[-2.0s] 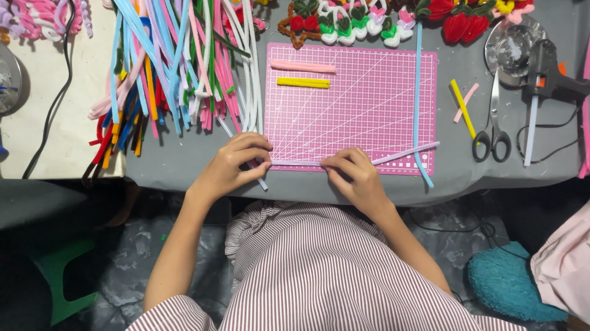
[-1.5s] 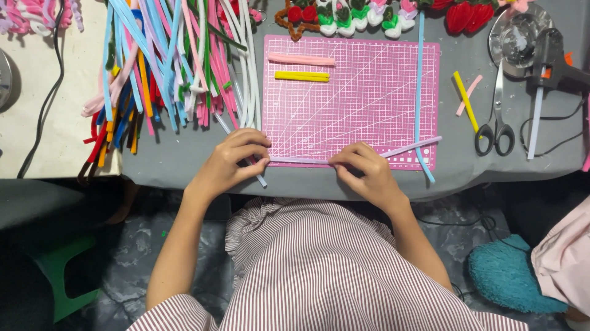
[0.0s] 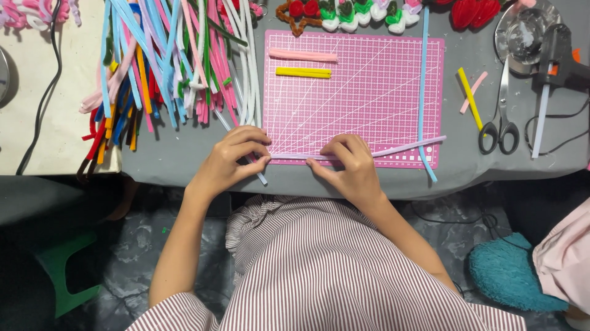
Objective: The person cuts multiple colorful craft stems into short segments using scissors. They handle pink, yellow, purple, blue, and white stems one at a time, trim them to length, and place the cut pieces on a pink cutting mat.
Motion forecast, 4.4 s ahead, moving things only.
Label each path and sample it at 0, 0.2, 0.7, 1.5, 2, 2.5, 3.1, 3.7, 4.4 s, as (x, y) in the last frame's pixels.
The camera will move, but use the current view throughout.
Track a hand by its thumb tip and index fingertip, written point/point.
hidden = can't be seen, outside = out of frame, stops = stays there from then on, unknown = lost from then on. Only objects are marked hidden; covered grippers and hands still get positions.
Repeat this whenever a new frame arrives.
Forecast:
long purple pipe cleaner: (373, 154) (371, 155) (365, 159) (369, 149) (397, 154) (364, 108) (380, 111) (418, 23) (444, 68)
black-handled scissors: (501, 113) (501, 113) (501, 113) (501, 113) (501, 113) (501, 113) (501, 113) (493, 118) (376, 142)
left hand: (272, 157)/(269, 156) (271, 157)/(270, 157) (269, 162)/(268, 159) (373, 148)/(374, 147) (372, 125)/(371, 121) (348, 100)/(342, 89) (374, 112)/(376, 121) (357, 71)/(367, 76) (359, 88)/(366, 99)
right hand: (310, 158)/(324, 155) (308, 159)/(315, 154) (308, 159)/(312, 159) (369, 142)/(371, 140) (366, 130)/(363, 116) (372, 119)/(368, 108) (389, 104)/(385, 108) (487, 140)/(499, 142) (376, 194)/(358, 154)

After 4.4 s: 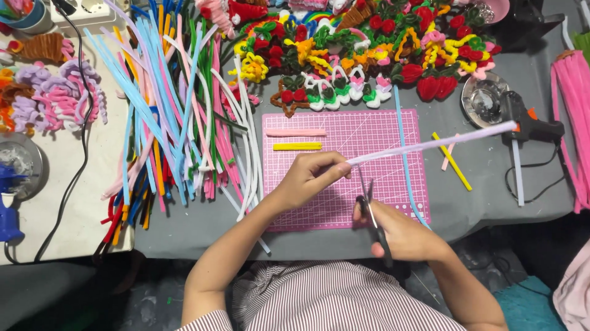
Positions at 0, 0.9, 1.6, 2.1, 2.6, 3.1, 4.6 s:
long purple pipe cleaner: (415, 147) (375, 159) (395, 157) (393, 153) (451, 156) stops
short purple pipe cleaner pieces: hidden hidden (330, 142) (306, 130) (319, 128) (272, 138) (335, 158)
black-handled scissors: (369, 207) (359, 188) (368, 185) (349, 177) (349, 177) (363, 175) (344, 176)
left hand: (346, 166)/(354, 174) (344, 170)/(350, 179) (320, 150)/(336, 139) (307, 135)/(305, 126) (312, 134)/(315, 121) (243, 114)/(267, 123) (331, 163)/(306, 108)
right hand: (374, 259)/(355, 216) (353, 220)/(361, 224) (369, 215)/(373, 208) (405, 173)/(409, 163) (394, 181)/(397, 174) (379, 195)/(385, 189) (365, 208)/(335, 209)

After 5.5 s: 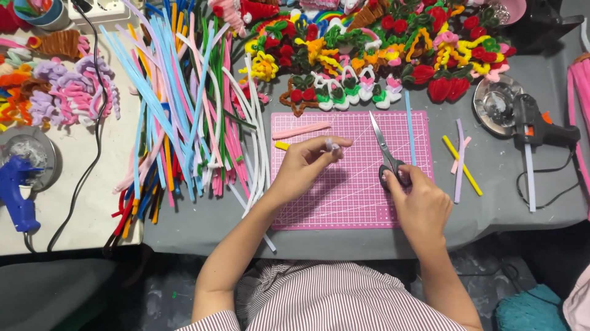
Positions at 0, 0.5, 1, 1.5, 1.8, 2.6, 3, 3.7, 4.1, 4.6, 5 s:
short purple pipe cleaner pieces: (331, 145) (333, 142) (315, 154) (298, 165) (298, 165) (309, 162) (306, 159) (300, 166) stops
long light blue pipe cleaner: (412, 154) (412, 154) (412, 154) (412, 154) (412, 154) (412, 154) (412, 154) (412, 154) (412, 165) (419, 191) (355, 230)
pair of short yellow pipe cleaner pieces: (283, 145) (283, 145) (283, 145) (313, 144) (305, 144) (305, 144) (305, 144) (304, 145) (301, 159) stops
left hand: (341, 151)/(351, 141) (332, 139)/(338, 135) (291, 122)/(291, 96) (301, 144)/(303, 139) (284, 128)/(287, 130) (301, 163)/(301, 158) (293, 167)/(293, 163) (297, 165)/(296, 160) (299, 165)/(300, 156) (300, 150)/(297, 137) (284, 196)/(287, 190)
right hand: (389, 175)/(404, 174) (334, 154)/(338, 141) (327, 161)/(323, 150) (306, 161)/(306, 158) (320, 125)/(318, 120) (319, 155)/(315, 149) (319, 161)/(314, 159) (322, 148)/(318, 145) (406, 140)/(413, 134) (419, 184)/(413, 173) (339, 222)/(327, 217)

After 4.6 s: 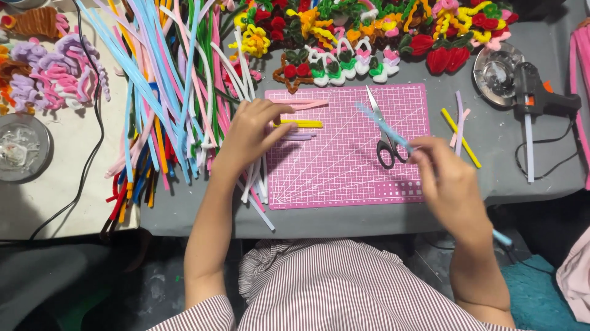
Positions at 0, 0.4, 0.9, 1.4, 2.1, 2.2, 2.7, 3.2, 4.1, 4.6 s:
long light blue pipe cleaner: (419, 158) (356, 199) (357, 204) (365, 198) (360, 203) (364, 202) (370, 208) (371, 206) (346, 154) (343, 138)
black-handled scissors: (383, 131) (383, 131) (383, 131) (383, 131) (383, 131) (383, 131) (383, 131) (383, 131) (383, 133) (408, 123)
left hand: (295, 127)/(292, 113) (281, 173)/(284, 167) (278, 205)/(276, 203) (277, 205)/(275, 203) (280, 198)/(283, 198) (296, 202)/(297, 203) (342, 201)/(337, 199) (355, 183)/(355, 181) (317, 126)/(327, 125) (290, 132)/(290, 124)
right hand: (419, 156)/(412, 145) (338, 199)/(325, 194) (338, 200)/(328, 197) (312, 205)/(311, 199) (301, 204)/(306, 204) (305, 204)/(310, 204) (340, 196)/(339, 197) (347, 177)/(358, 169) (383, 151)/(391, 144) (423, 145)/(432, 138)

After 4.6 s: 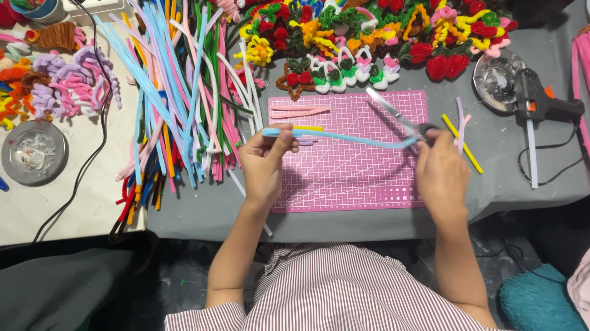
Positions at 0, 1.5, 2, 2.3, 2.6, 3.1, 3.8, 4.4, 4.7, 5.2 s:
long light blue pipe cleaner: (341, 137) (370, 149) (381, 91) (381, 91) (384, 92) (446, 116) (438, 125) stops
short folded light blue pipe cleaner piece: hidden hidden (290, 143) (289, 145) (297, 149) (297, 151) (307, 143) (317, 155) (320, 158) (341, 174)
black-handled scissors: (408, 124) (353, 177) (356, 166) (355, 170) (357, 171) (357, 171) (354, 172) (364, 194) (352, 196) (351, 182)
left hand: (289, 132)/(290, 124) (340, 155)/(339, 148) (297, 140)/(298, 137) (290, 142)/(291, 136) (303, 148)/(303, 141) (298, 147)/(313, 146) (306, 154)/(306, 133) (318, 159)/(320, 149) (320, 162)/(323, 155) (337, 177)/(341, 172)
right hand: (423, 146)/(432, 138) (351, 216)/(345, 207) (368, 193)/(384, 191) (376, 186)/(377, 184) (380, 109)/(369, 97) (457, 138)/(441, 128) (376, 191)/(381, 181) (408, 231)/(336, 226) (394, 228)/(327, 230) (394, 215)/(327, 221)

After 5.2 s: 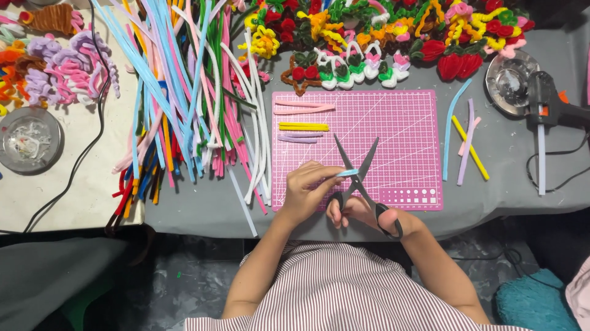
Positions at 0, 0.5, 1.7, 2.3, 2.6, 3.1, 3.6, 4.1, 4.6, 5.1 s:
short folded light blue pipe cleaner piece: (346, 173) (341, 170) (346, 173) (345, 169) (346, 167) (353, 169) (338, 148) (356, 147) (337, 154) (309, 160)
black-handled scissors: (357, 182) (350, 179) (357, 179) (356, 175) (357, 175) (399, 166) (400, 145) (392, 147) stops
left hand: (342, 176)/(346, 170) (338, 171)/(343, 168) (343, 174)/(347, 173) (343, 174)/(347, 171) (345, 172)/(348, 170) (346, 173)/(354, 167) (330, 157)/(336, 142) (349, 153)/(350, 145) (344, 167)/(343, 162) (307, 168)/(297, 169)
right hand: (400, 218)/(329, 220) (388, 215)/(333, 215) (388, 219)/(327, 209) (394, 202)/(341, 217) (388, 196)/(346, 211) (375, 187)/(381, 193) (416, 168)/(429, 158) (363, 157)/(362, 148) (344, 156)/(341, 153) (316, 158)/(312, 148)

